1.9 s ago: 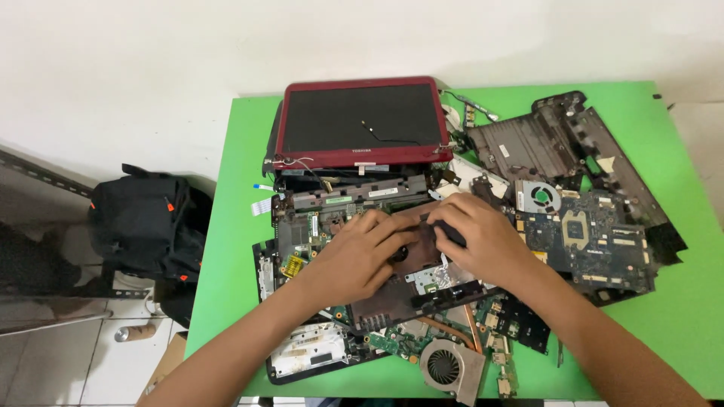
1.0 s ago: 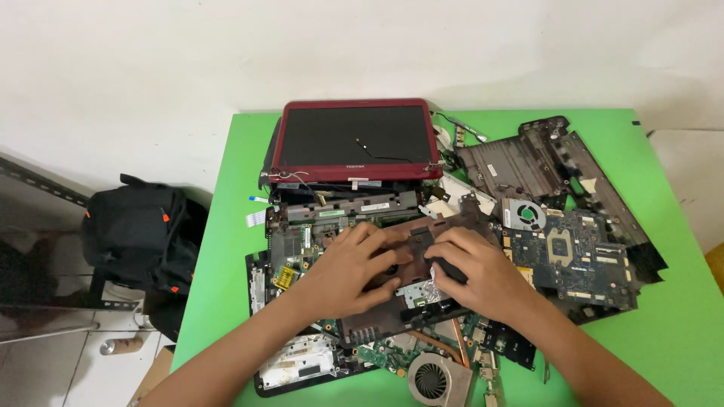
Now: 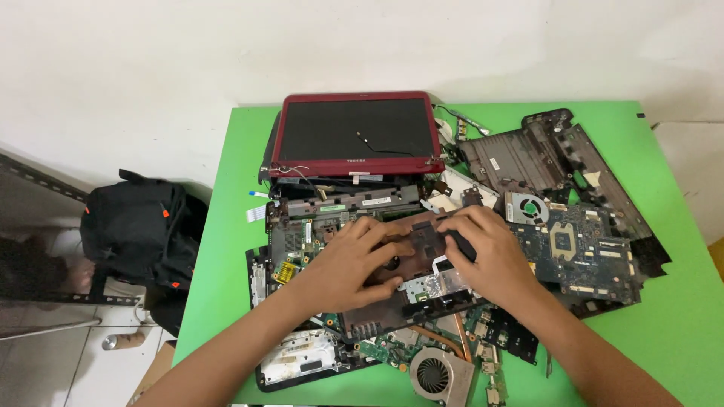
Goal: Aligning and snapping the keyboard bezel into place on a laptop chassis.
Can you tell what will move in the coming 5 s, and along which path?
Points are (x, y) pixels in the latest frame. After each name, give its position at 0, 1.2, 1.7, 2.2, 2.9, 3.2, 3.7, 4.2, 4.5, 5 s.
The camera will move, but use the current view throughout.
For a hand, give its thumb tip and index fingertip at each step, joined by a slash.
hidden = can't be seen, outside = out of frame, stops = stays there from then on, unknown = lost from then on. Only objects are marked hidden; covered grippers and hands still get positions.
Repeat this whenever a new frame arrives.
black-handled screwdriver: (462, 244) (457, 256) (455, 258) (456, 260) (466, 244) (454, 264) (458, 256) (466, 246) (455, 265) (449, 270)
right hand: (450, 237)/(442, 232) (442, 248)/(431, 246) (440, 250)/(429, 247) (439, 251)/(429, 249) (454, 234)/(448, 230) (438, 253)/(429, 252) (443, 246)/(433, 243) (454, 238)/(448, 234) (439, 254)/(431, 256) (437, 260)/(425, 252)

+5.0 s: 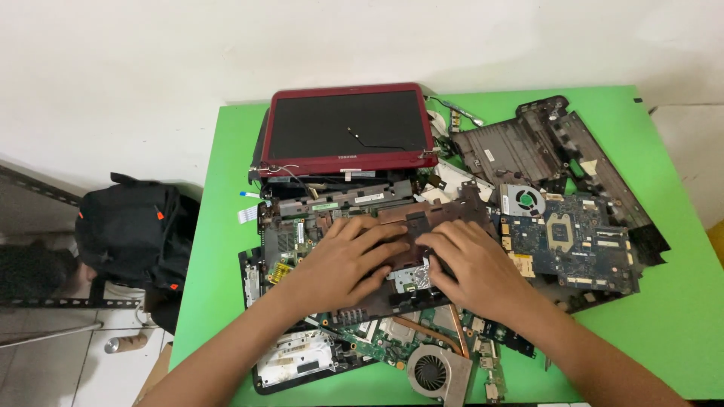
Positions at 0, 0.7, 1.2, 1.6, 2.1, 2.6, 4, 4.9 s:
black-handled screwdriver: (445, 266) (448, 276) (449, 285) (466, 266) (496, 282) (492, 274) (508, 233) (509, 237)
right hand: (432, 256)/(420, 248) (426, 266)/(421, 267) (422, 275)/(417, 280) (444, 264)/(438, 263) (477, 291)/(458, 293) (472, 276)/(461, 275) (491, 231)/(484, 217) (489, 234)/(489, 225)

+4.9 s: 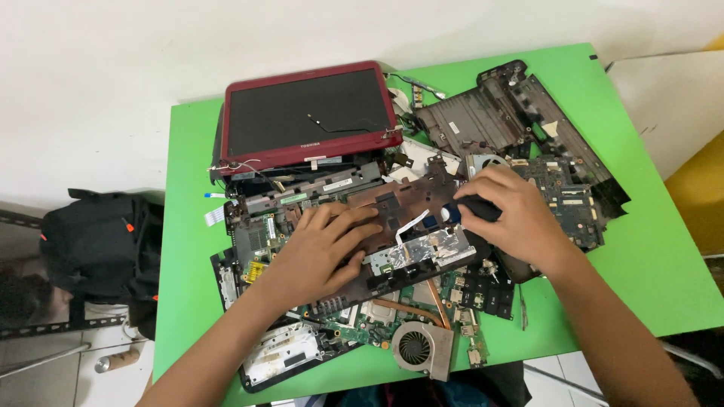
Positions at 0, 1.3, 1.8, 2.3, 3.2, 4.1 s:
black-handled screwdriver: (478, 207) (488, 229) (487, 190) (473, 196) (452, 184) (462, 181)
left hand: (364, 253)/(380, 232) (363, 254)/(379, 229) (365, 255)/(377, 239) (365, 256)/(375, 242) stops
right hand: (459, 206)/(459, 197) (479, 245)/(477, 239) (467, 187)/(464, 181) (454, 191)/(450, 184) (438, 188)/(436, 183) (447, 178)/(440, 174)

